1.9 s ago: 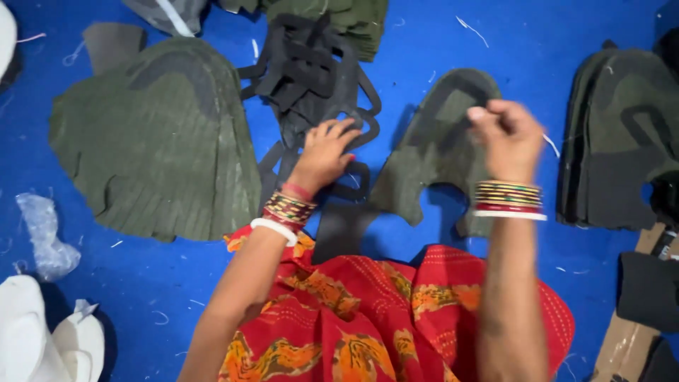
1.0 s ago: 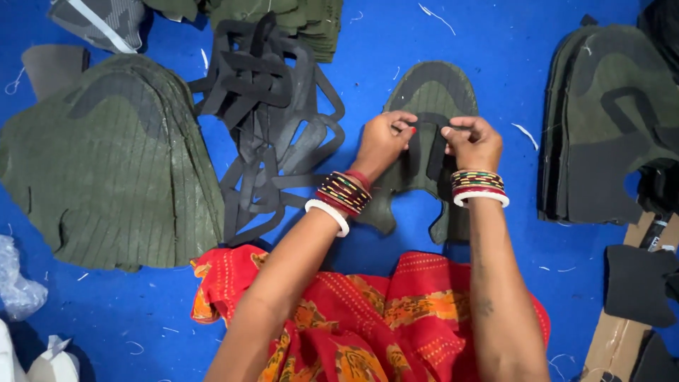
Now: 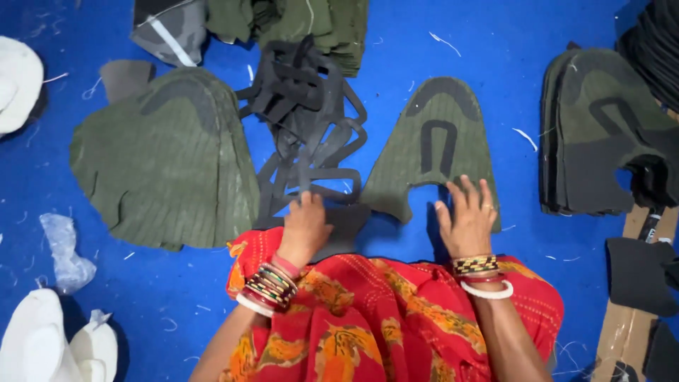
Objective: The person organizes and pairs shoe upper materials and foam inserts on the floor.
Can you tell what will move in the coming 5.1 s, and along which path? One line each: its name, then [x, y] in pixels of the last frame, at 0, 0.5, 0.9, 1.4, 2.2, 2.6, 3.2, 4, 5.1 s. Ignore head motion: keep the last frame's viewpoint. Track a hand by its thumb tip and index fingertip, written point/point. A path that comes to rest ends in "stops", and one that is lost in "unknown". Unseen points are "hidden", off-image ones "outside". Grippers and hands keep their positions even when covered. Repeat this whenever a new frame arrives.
dark grey foam side panel: [344, 225] [344, 226] [370, 200] [404, 178] [401, 182] [422, 181] [391, 182] [386, 177] [386, 177]
dark grey foam side panel: [641, 275] [641, 275] [641, 275] [641, 275] [641, 275] [641, 275] [642, 271] [469, 185] [463, 184]
left hand: [328, 223]/[318, 201] [338, 238]/[314, 208] [364, 187]/[351, 177] [384, 176]/[379, 169] [380, 180]/[374, 173] [417, 184]/[419, 153] [431, 207]/[432, 164] [441, 224]/[441, 194] [442, 224]/[440, 212]
right hand: [437, 207]/[449, 184] [426, 207]/[425, 201] [388, 226]/[389, 216] [416, 207]/[417, 201] [412, 208]/[413, 203] [426, 212]/[433, 214] [628, 277]/[639, 272] [491, 205]/[498, 200] [488, 205]/[497, 197]

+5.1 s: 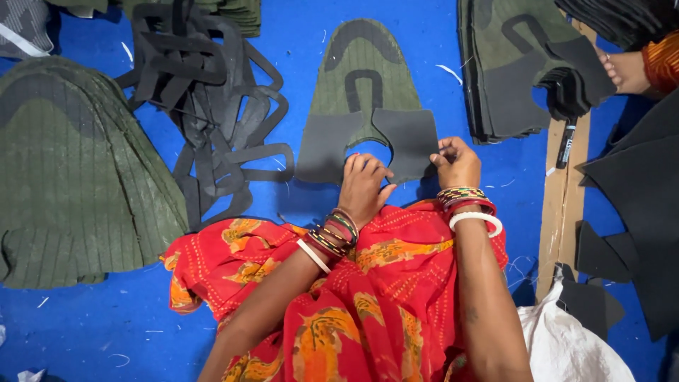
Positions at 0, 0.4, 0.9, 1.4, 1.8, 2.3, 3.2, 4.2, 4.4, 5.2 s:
dark grey foam side panel: [406, 142] [406, 141] [416, 159] [416, 159] [416, 159] [416, 159] [416, 159] [416, 159] [416, 159] hidden
olive green shoe upper: [85, 170] [85, 170] [85, 170] [85, 170] [104, 187] [90, 163] [351, 92] [393, 110] [382, 104] [384, 106]
left hand: [395, 188]/[390, 176] [395, 186]/[390, 174] [375, 166]/[379, 132] [190, 133]/[179, 119] [121, 156]/[90, 143] [47, 157]/[42, 151] outside/[288, 156] [339, 131]/[332, 86] [339, 131]/[342, 92] [311, 155]/[313, 142]
right hand: [434, 156]/[441, 146] [433, 153]/[441, 143] [373, 157]/[381, 119] [373, 160]/[382, 124] [239, 186]/[230, 163] [120, 214]/[78, 173] [328, 216]/[335, 122] [443, 108]/[455, 71] [424, 113]/[427, 86] [443, 116]/[439, 108]

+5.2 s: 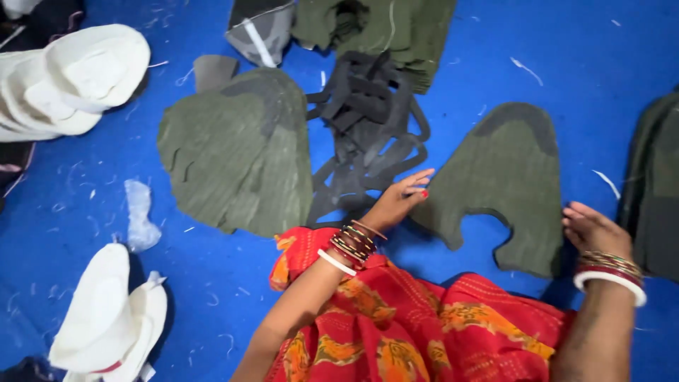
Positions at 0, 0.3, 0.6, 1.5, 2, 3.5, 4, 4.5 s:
black U-shaped foam insert: hidden hidden hidden [431, 132] [442, 178] [509, 174] [503, 161] [503, 161]
left hand: [422, 195]/[429, 184] [407, 161]/[397, 149] [391, 143]/[387, 137] [355, 163]/[348, 150] [446, 164]/[446, 144] [512, 172]/[518, 146] [491, 231]/[512, 210] [479, 213]/[496, 203]
right hand: [576, 215]/[574, 206] [610, 223]/[615, 217] [597, 221]/[602, 214] [437, 134]/[465, 114] [454, 178]/[462, 167] [533, 180]/[542, 154] outside outside

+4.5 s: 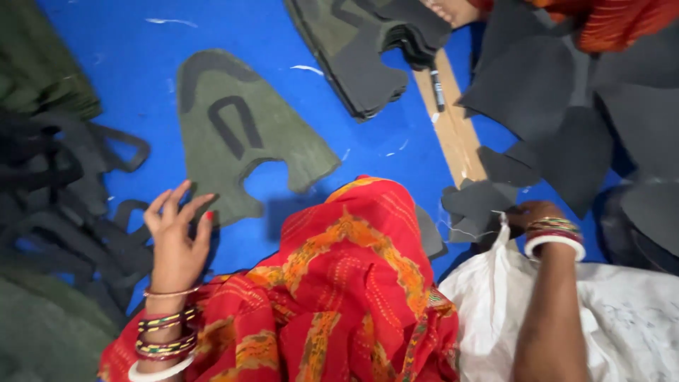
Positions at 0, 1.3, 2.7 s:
dark grey foam side panel: [490, 207] [252, 161] [270, 171]
left hand: [207, 220]/[209, 199] [270, 203]/[258, 192] [197, 215]/[194, 198]
right hand: [508, 220]/[514, 214] [301, 157]/[300, 148] [226, 180]/[227, 136]

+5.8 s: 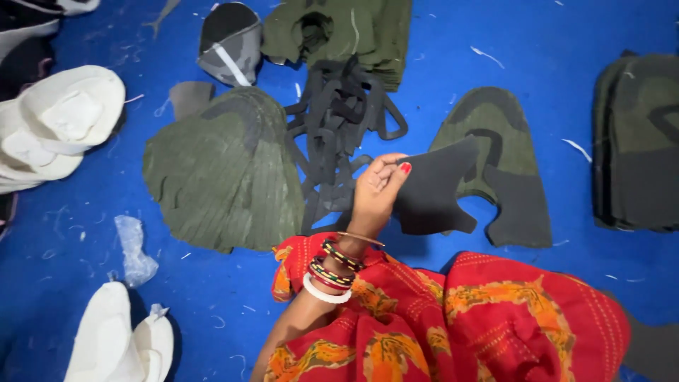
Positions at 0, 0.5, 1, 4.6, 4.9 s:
dark grey foam side panel: [435, 189] [434, 190] [433, 180] [402, 188] [402, 188]
left hand: [405, 170]/[407, 159] [404, 171]/[406, 158] [407, 156]/[410, 144] [242, 111]/[236, 97] [373, 189]/[378, 170]

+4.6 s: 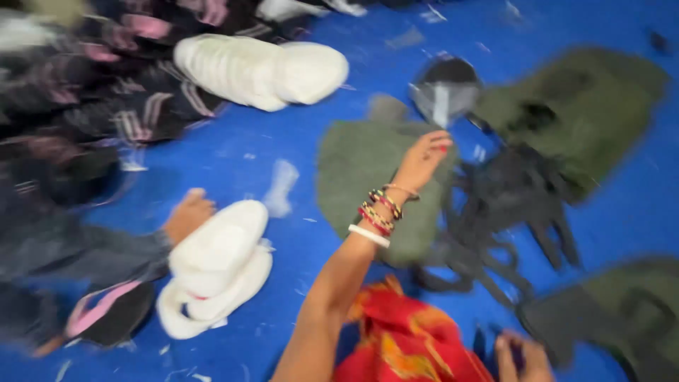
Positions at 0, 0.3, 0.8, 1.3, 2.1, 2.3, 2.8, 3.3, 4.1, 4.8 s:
dark grey foam side panel: [557, 318] [557, 318] [566, 331] [600, 353] [600, 353] [600, 353] [600, 353] [600, 353] hidden hidden
black U-shaped foam pieces: hidden hidden [523, 291] [526, 304] [586, 353] [565, 377] [473, 277] [466, 292] hidden hidden
olive green shoe upper: [387, 186] [387, 186] [387, 186] [387, 186] [387, 186] [387, 186] [387, 186] [396, 202] [417, 196] [417, 194]
left hand: [443, 157]/[446, 144] [510, 296]/[529, 285] [504, 299]/[533, 269] [506, 321]/[522, 302] [540, 341]/[551, 340] [537, 355]/[543, 349] [453, 266]/[458, 242] [426, 199]/[421, 189] [416, 164]/[414, 165] [375, 159]/[378, 157]

